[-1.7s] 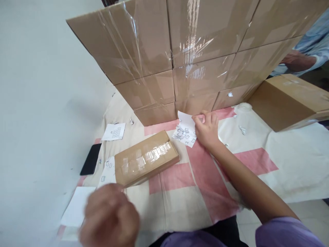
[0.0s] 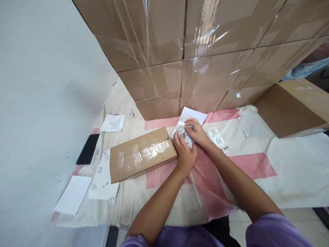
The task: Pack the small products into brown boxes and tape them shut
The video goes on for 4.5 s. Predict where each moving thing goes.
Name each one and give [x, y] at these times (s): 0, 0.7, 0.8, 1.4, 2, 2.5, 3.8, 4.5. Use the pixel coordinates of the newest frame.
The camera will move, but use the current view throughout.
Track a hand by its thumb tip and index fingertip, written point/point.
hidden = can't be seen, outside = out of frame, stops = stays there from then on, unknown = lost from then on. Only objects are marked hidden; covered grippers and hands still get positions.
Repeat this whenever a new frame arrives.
taped brown cardboard box: [142, 155] [142, 155] [142, 155] [142, 155] [142, 155] [142, 155] hidden [147, 166]
small white sticker: hidden hidden hidden hidden [196, 128] [200, 124] [202, 132] [173, 165]
left hand: [192, 144]/[186, 134] [184, 134]/[183, 132] [184, 133]/[183, 132] stops
right hand: [185, 127]/[184, 129] [185, 128]/[184, 129] [185, 127]/[185, 129] [189, 124]/[189, 127] [191, 126]/[191, 130] [199, 121]/[197, 126] [202, 131]/[203, 138] [174, 162]/[181, 170]

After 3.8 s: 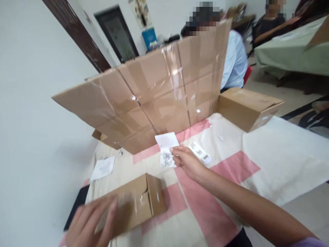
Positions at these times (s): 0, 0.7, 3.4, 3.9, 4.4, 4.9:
folded white sticker sheet: [168, 149] [168, 149] [146, 156] [136, 150] stops
small white sticker: [171, 150] [157, 193] hidden hidden hidden hidden
brown cardboard box with notched flaps: hidden hidden [98, 138] [87, 137] [105, 208] [168, 208]
yellow product carton: hidden hidden [90, 149] [82, 151] [103, 162] [157, 172]
right hand: [169, 150]/[175, 155] [157, 190]/[168, 195] [139, 158]/[135, 144] [87, 149]/[90, 136] outside outside

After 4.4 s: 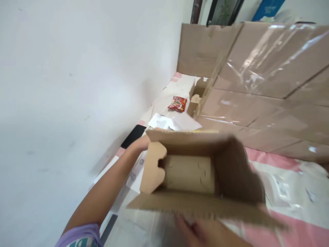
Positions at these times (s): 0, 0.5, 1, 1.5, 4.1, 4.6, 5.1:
folded white sticker sheet: [177, 115] [177, 115] [169, 149] [190, 160] [220, 152] [267, 165] [310, 183]
brown cardboard box with notched flaps: [198, 175] [255, 229] [244, 232] [247, 239] outside stops
yellow product carton: [206, 131] [245, 183] [248, 190] stops
left hand: [176, 144]/[172, 139] [217, 179]/[215, 172] [169, 130]/[164, 127] [183, 144]/[180, 131] [219, 138]/[214, 132] [236, 153]/[242, 134] [206, 152]/[206, 143]
right hand: [175, 211]/[163, 195] outside outside outside unknown

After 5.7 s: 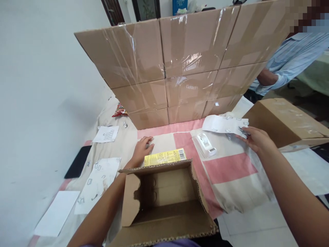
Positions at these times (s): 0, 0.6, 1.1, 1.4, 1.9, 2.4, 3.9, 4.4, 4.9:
folded white sticker sheet: [225, 126] [222, 128] [219, 131] [215, 130] [213, 126] [216, 128] stops
brown cardboard box with notched flaps: [164, 201] [164, 201] [164, 201] [164, 201] [164, 201] [164, 201] hidden [171, 203] [160, 217]
yellow product carton: [164, 158] [164, 158] [164, 158] [164, 158] [164, 158] [164, 158] [142, 180] [153, 194] [148, 205]
right hand: [241, 129]/[245, 127] [236, 131]/[241, 130] [224, 133]/[238, 125] [214, 128]/[215, 121] [205, 124]/[205, 121] [204, 125]/[201, 121] [181, 187]/[164, 167] [184, 195]/[160, 182] [178, 216]/[155, 191]

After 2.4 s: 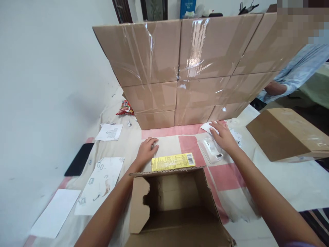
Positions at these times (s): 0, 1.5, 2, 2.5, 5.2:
brown cardboard box with notched flaps: [175, 207] hidden [177, 207] [167, 221] [172, 134]
yellow product carton: [173, 162] [161, 183] [163, 196] [158, 207] hidden
right hand: [211, 129]/[207, 125] [197, 196]/[178, 172] [192, 201]/[166, 185] [186, 222]/[162, 196] [220, 155]/[213, 153]

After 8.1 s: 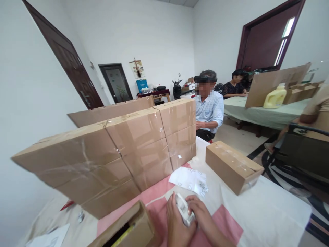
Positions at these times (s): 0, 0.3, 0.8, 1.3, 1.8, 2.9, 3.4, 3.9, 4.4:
white tape dispenser: [184, 209] [181, 210] [183, 215] [177, 209] stops
left hand: [187, 216]/[172, 195] [188, 218]/[174, 194] [189, 224]/[177, 198] [184, 213]/[169, 194] [185, 212]/[169, 192] [184, 214]/[169, 193] [185, 215]/[168, 193] stops
right hand: [188, 204]/[190, 212] [187, 208]/[188, 215] [191, 217]/[189, 220] [186, 209]/[187, 213] [187, 213]/[190, 221] [188, 217]/[194, 224] [194, 228]/[196, 225] [194, 222]/[197, 224] [190, 222]/[197, 230]

